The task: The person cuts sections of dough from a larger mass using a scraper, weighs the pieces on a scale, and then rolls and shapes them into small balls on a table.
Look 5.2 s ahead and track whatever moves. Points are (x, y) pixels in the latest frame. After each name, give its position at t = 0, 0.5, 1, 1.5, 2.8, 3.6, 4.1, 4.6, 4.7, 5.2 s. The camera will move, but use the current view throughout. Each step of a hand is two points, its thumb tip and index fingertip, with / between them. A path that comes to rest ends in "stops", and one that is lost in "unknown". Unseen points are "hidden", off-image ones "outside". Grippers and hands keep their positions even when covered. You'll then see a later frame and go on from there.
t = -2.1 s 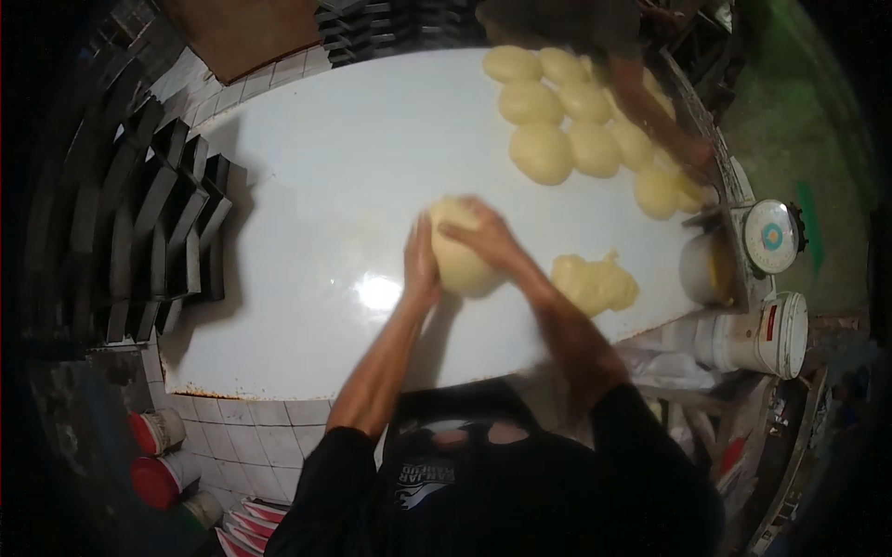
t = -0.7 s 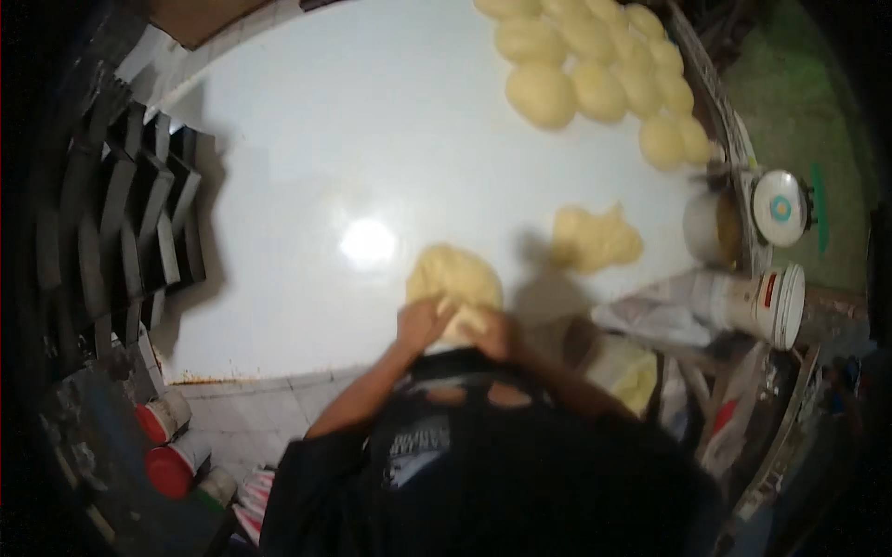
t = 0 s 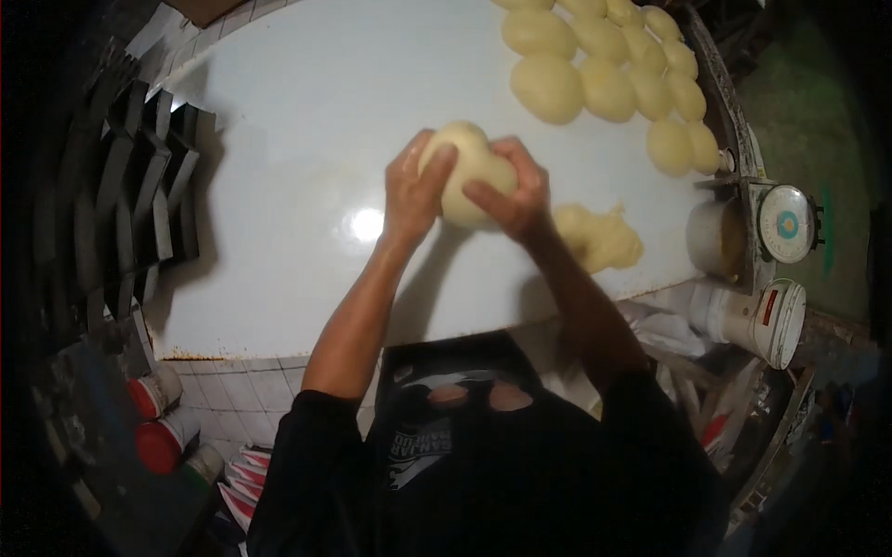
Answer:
large round dough ball: (467, 174) (445, 217) (482, 263) (479, 303) (627, 156) stops
oblong lump of dough: (598, 238) (598, 238) (598, 238) (598, 238) (607, 237) (467, 263) (491, 282) (482, 263) (463, 274) (171, 168)
left hand: (449, 147)/(453, 142) (372, 212)/(333, 200) (466, 228)/(455, 213) (481, 272)/(484, 254) (568, 229)/(537, 208) (395, 200)/(364, 174) (447, 262)/(439, 261) (462, 261)/(433, 224) (468, 267)/(445, 232) (219, 156)/(221, 150)
right hand: (465, 186)/(480, 160) (452, 163)/(459, 148) (504, 243)/(512, 236) (502, 266)/(502, 260) (576, 223)/(594, 203) (516, 214)/(519, 203) (460, 280)/(461, 256) (525, 242)/(531, 225) (503, 242)/(507, 240) (209, 116)/(196, 36)

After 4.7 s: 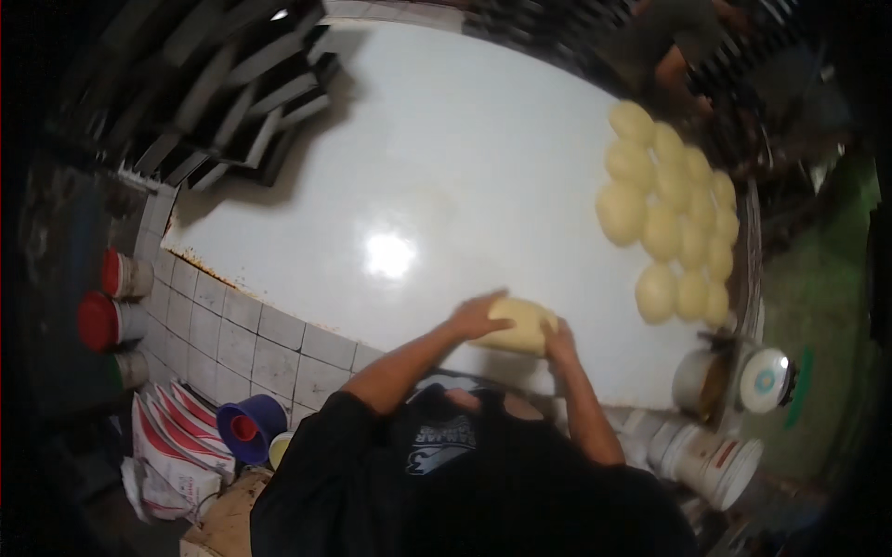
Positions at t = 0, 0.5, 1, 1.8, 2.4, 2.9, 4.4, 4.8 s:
oblong lump of dough: (516, 324) (393, 113) (351, 109) (348, 136) stops
white flour sack: hidden hidden hidden outside outside outside (447, 530) (445, 526)
left hand: (512, 325)/(503, 290) (376, 119)/(373, 115) (339, 153)/(344, 127) (505, 303)/(514, 276) (564, 473)/(565, 469) outside (473, 526)/(467, 529) (472, 530)/(469, 534)
right hand: (544, 319)/(544, 320) (433, 89)/(470, 28) (453, 305)/(476, 276) (483, 445)/(498, 436) (418, 512)/(409, 508) (383, 505)/(377, 493) (405, 544)/(405, 537) (441, 517)/(437, 518)

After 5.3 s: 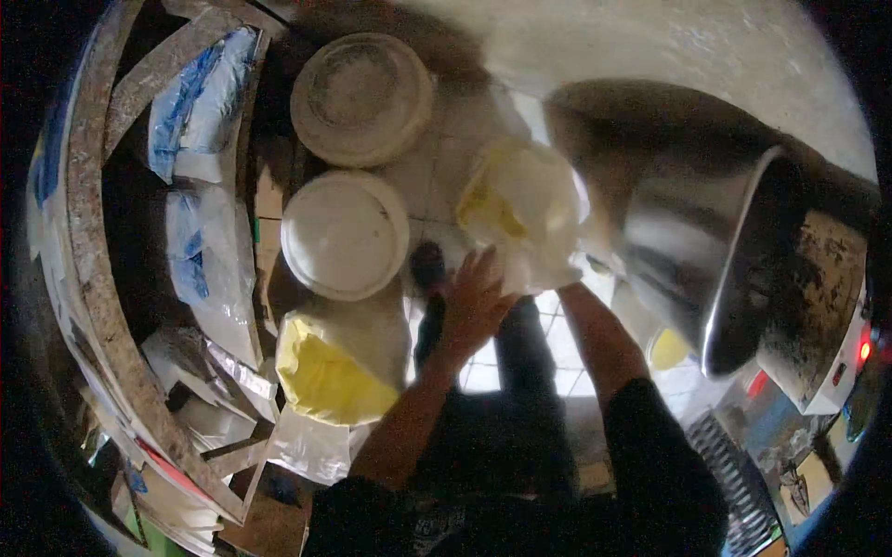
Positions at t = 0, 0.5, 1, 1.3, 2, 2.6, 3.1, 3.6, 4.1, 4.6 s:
white flour sack: (520, 216) (512, 213) (571, 231) (600, 209) (759, 257) (755, 192) (737, 222) (790, 276) (838, 342) (826, 375)
left hand: (508, 301)/(495, 261) (450, 351)/(443, 331) (482, 327)/(468, 307) (494, 322)/(477, 298) (756, 378)/(752, 341) (767, 318)/(762, 304) (794, 185)/(812, 151) (841, 194)/(829, 169) unknown
right hand: (514, 250)/(515, 239) (501, 268)/(502, 255) (559, 320)/(544, 289) (614, 316)/(596, 293) (732, 379)/(747, 365) (725, 343)/(764, 322) (754, 347)/(731, 340) (812, 402)/(792, 382) (806, 484)/(806, 459) (818, 442)/(822, 426)

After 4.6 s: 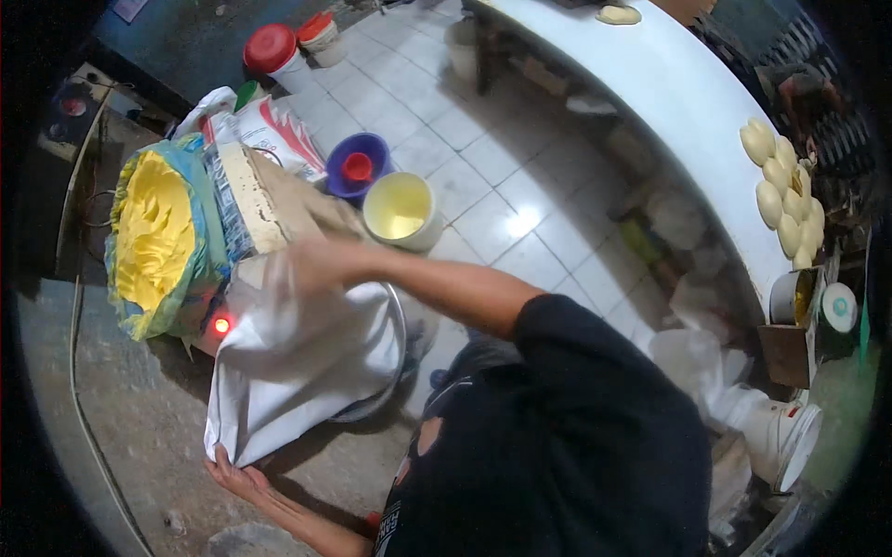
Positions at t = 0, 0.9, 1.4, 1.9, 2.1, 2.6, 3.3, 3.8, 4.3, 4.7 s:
white flour sack: (304, 365) (313, 396) (282, 433) (275, 391) (275, 405) (292, 366) (274, 359) (243, 315) (274, 342) (373, 349)
left hand: (213, 441)/(211, 437) (256, 452)/(244, 454) (231, 459)/(220, 464) (218, 433)/(200, 427) (232, 422)/(205, 413) (222, 426)/(218, 428) (234, 428)/(222, 426) (228, 406)/(244, 405) (264, 431)/(276, 428) (385, 422)/(387, 423)
right hand: (292, 322)/(285, 314) (291, 395)/(289, 390) (356, 350)/(356, 340) (346, 319)/(345, 305) (338, 302)/(337, 291) (340, 241)/(336, 245) (305, 215)/(305, 161) (314, 224)/(328, 216) (330, 241)/(340, 241) (455, 264)/(460, 265)

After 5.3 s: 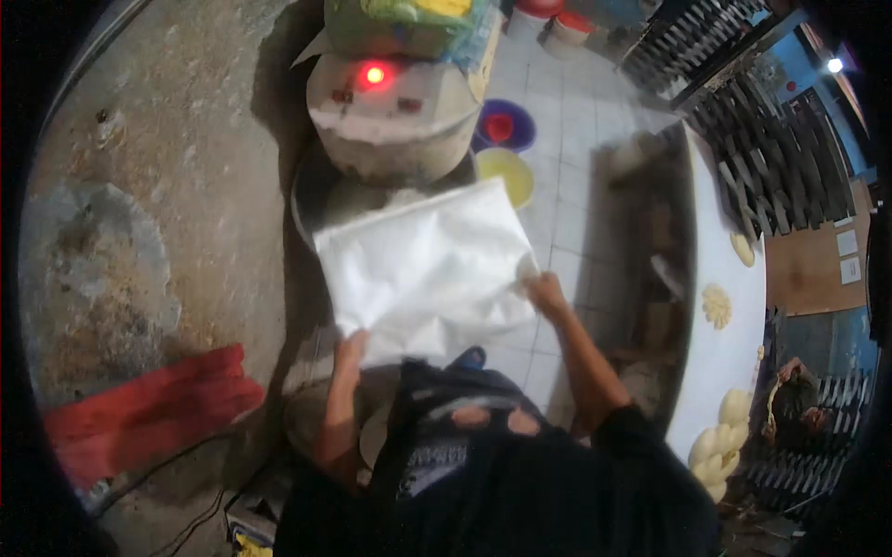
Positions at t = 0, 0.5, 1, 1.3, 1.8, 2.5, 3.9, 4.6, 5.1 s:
white flour sack: (429, 274) (487, 253) (638, 227) hidden hidden hidden hidden hidden hidden
left hand: (356, 327)/(358, 331) (402, 318)/(384, 333) (614, 225)/(598, 226) (643, 232)/(637, 227) (625, 262)/(617, 252) (696, 249)/(694, 251) (681, 192)/(684, 193) (695, 216)/(696, 214) (696, 222)/(694, 221)
right hand: (523, 277)/(523, 277) (568, 267)/(562, 266) (654, 292)/(646, 287) (630, 317)/(621, 316) (631, 278)/(619, 277) (698, 300)/(701, 302) (701, 267)/(704, 271) (699, 234)/(701, 241) (684, 233)/(685, 239)

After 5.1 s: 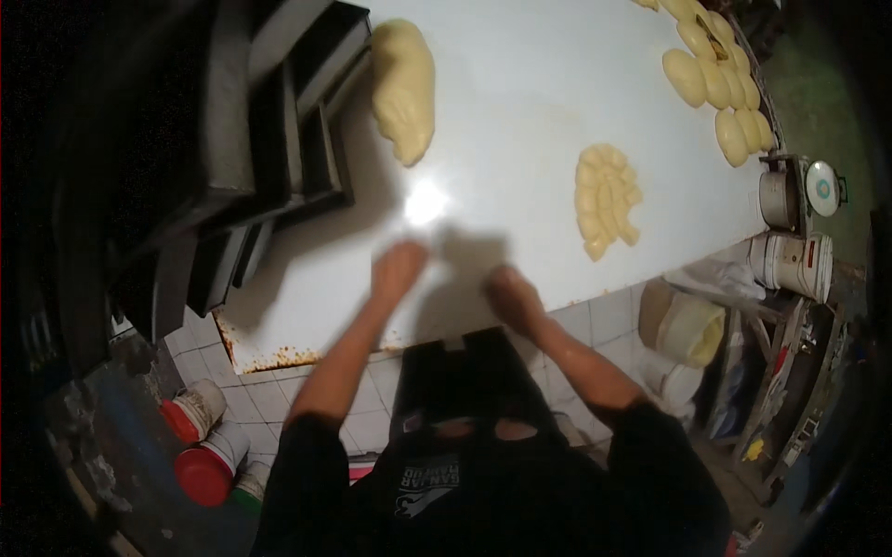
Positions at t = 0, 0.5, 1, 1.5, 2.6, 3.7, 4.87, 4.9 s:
left hand: (420, 249)/(413, 246) (390, 294)/(385, 297) (390, 299)/(386, 298) (398, 300)/(391, 298) (206, 231)/(189, 235) (339, 311)/(336, 308) (316, 396)/(298, 388) (315, 393)/(298, 385)
right hand: (482, 294)/(487, 284) (445, 274)/(453, 269) (448, 275)/(459, 267) (453, 274)/(458, 268) (415, 154)/(427, 132) (382, 299)/(389, 288) (311, 309)/(308, 299) (309, 311)/(308, 302)

